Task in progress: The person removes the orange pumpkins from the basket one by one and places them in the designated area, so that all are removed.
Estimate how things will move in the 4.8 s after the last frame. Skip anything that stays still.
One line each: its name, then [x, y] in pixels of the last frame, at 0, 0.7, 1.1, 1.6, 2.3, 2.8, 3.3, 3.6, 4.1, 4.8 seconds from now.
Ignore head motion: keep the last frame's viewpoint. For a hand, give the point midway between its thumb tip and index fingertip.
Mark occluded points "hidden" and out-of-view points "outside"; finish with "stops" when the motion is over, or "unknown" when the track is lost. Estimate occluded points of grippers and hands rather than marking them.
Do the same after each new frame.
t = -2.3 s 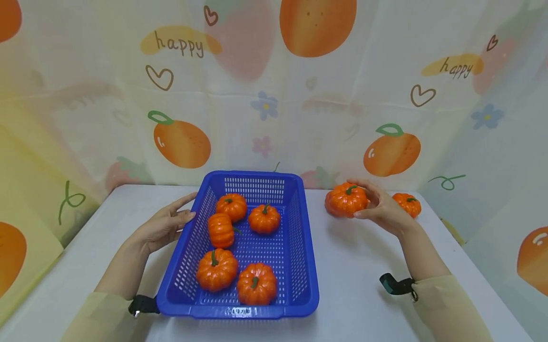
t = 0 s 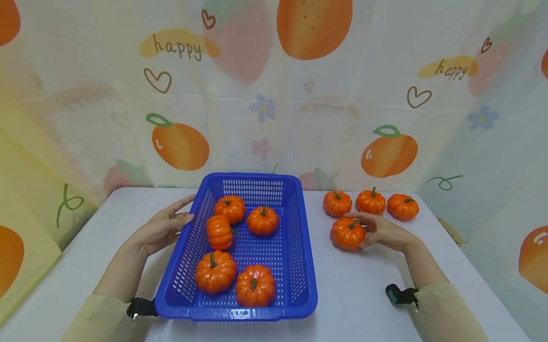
right hand: [346, 230] [349, 226] [360, 227] [347, 241] [289, 263] [249, 277] [242, 276] [243, 282] [246, 288] [243, 281]

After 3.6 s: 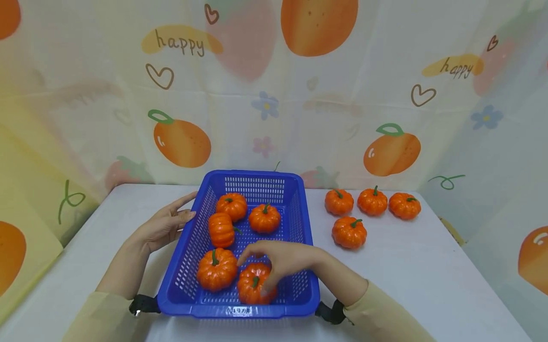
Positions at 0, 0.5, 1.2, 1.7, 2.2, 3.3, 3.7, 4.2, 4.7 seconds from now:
small orange pumpkin: [257, 284] [256, 284] [254, 275] [250, 253] [258, 230] [331, 185] [355, 186] [374, 196] [386, 213]
right hand: [245, 280] [248, 286] [245, 279] [241, 249] [252, 224] [331, 182] [355, 180] [375, 188] [387, 207]

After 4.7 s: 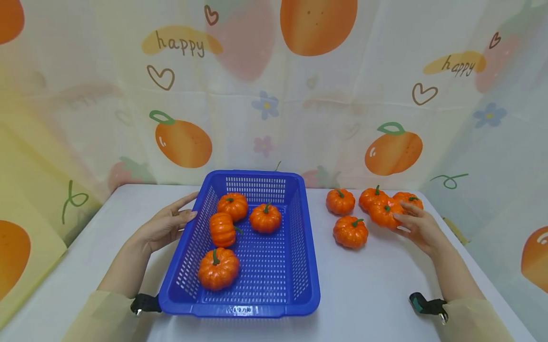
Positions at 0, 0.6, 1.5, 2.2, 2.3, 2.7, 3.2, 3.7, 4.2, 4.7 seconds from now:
small orange pumpkin: [387, 213] [388, 229] stops
right hand: [388, 206] [387, 218] [386, 222] [392, 214] [395, 210] [393, 192] [365, 184] [331, 181] [295, 183] [267, 189]

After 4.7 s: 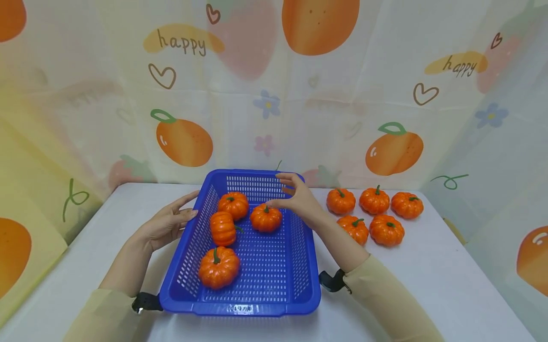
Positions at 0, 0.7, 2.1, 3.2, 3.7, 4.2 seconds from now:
small orange pumpkin: [265, 219] [265, 219] [261, 231] [258, 206] [272, 194] [299, 184]
right hand: [267, 188] [258, 202] [256, 229] [251, 205] [266, 190] [293, 177]

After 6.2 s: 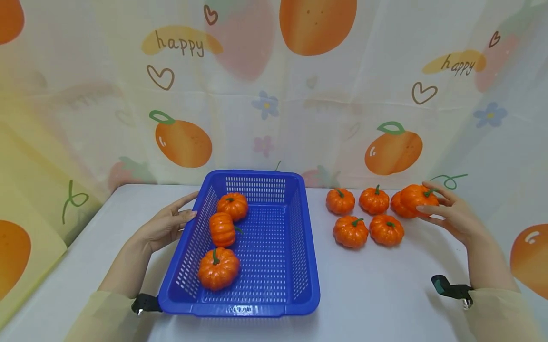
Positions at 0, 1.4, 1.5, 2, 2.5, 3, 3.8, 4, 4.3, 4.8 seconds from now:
small orange pumpkin: [419, 200] [424, 234] stops
right hand: [412, 193] [417, 229] [417, 229] [417, 229] [416, 227] [425, 216] [409, 185] [396, 181] [372, 178] [324, 187]

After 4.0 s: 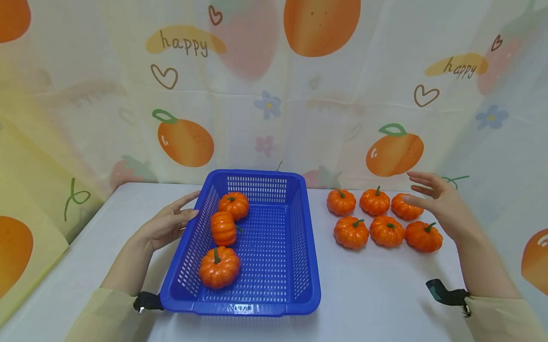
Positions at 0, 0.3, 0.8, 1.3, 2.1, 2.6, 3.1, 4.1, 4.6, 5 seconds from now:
small orange pumpkin: [219, 268] [219, 268] [219, 268] [219, 268] [219, 268] [219, 268] [219, 268] [230, 282] [232, 279] [230, 268]
right hand: [397, 183] [373, 179] [325, 188] [280, 187] [211, 196] [209, 232] [208, 249] [225, 276] [225, 276] [221, 268]

